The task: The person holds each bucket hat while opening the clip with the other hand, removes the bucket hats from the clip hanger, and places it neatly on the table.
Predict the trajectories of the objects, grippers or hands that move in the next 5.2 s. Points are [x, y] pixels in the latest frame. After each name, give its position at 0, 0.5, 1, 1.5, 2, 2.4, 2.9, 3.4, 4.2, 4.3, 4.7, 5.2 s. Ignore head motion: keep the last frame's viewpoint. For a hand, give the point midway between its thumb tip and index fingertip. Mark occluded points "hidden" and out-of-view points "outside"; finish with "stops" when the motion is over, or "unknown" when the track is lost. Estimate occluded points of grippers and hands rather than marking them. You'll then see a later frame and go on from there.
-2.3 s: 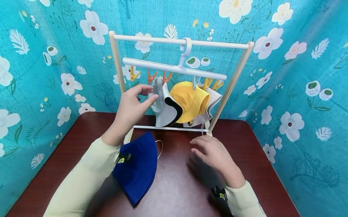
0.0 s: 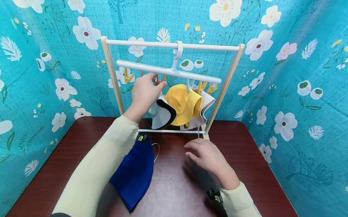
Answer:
right hand: [189, 151] [188, 152] [188, 153] [187, 152] [179, 140] [179, 126] [176, 121] stops

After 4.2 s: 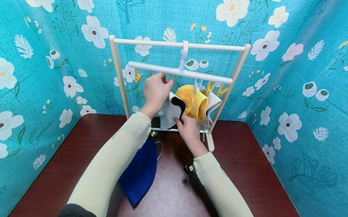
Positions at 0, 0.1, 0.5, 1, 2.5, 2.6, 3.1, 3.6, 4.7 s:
off-white bucket hat with black lining and Smile logo: [171, 111] [171, 111] [172, 112] [172, 111] [174, 112] [174, 112] [174, 113] [176, 116] [179, 119]
right hand: [178, 120] [179, 120] [180, 121] [179, 118] [184, 122] [184, 122] [185, 123] [189, 127] [192, 130]

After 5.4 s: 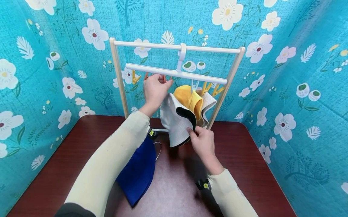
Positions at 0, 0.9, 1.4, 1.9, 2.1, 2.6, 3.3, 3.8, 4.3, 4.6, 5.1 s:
off-white bucket hat with black lining and Smile logo: [177, 119] [179, 121] [179, 123] [180, 123] [180, 124] stops
white clip hanger with colored clips: [177, 74] [175, 73] [173, 72] [171, 72] stops
left hand: [173, 81] [171, 81] [171, 79] [168, 79] [167, 79] [160, 85] [158, 101] [154, 111] [152, 125] [152, 131] [151, 135]
right hand: [191, 131] [192, 133] [193, 136] [194, 137] stops

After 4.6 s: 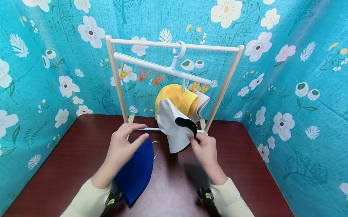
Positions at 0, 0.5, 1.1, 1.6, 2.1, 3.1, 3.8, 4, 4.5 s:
off-white bucket hat with black lining and Smile logo: [176, 125] [175, 125] [176, 126] [173, 127] [168, 130] [158, 138] [152, 146] [152, 148] [150, 155]
left hand: [149, 130] [148, 134] [141, 129] [136, 125] stops
right hand: [191, 138] [191, 138] [192, 138] [190, 137] [187, 137] [182, 140] [179, 144] [178, 145] [175, 148]

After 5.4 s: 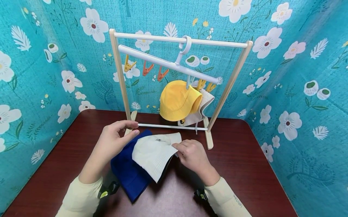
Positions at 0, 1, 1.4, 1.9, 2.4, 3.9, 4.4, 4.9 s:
right hand: [178, 147] [179, 151] [179, 152] [181, 157] [182, 160] [180, 170] [181, 170] [182, 168]

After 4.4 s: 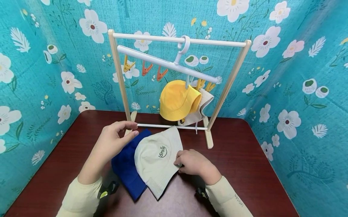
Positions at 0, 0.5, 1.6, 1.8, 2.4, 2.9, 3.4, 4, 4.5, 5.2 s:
left hand: [139, 129] [140, 130] [144, 132] [146, 132] [151, 128] [159, 118] [168, 108] [175, 97] [182, 91] [189, 83]
right hand: [181, 169] [182, 167] [189, 160] [188, 158] [189, 153] [192, 141] [194, 135] [195, 133] [196, 130] [196, 122]

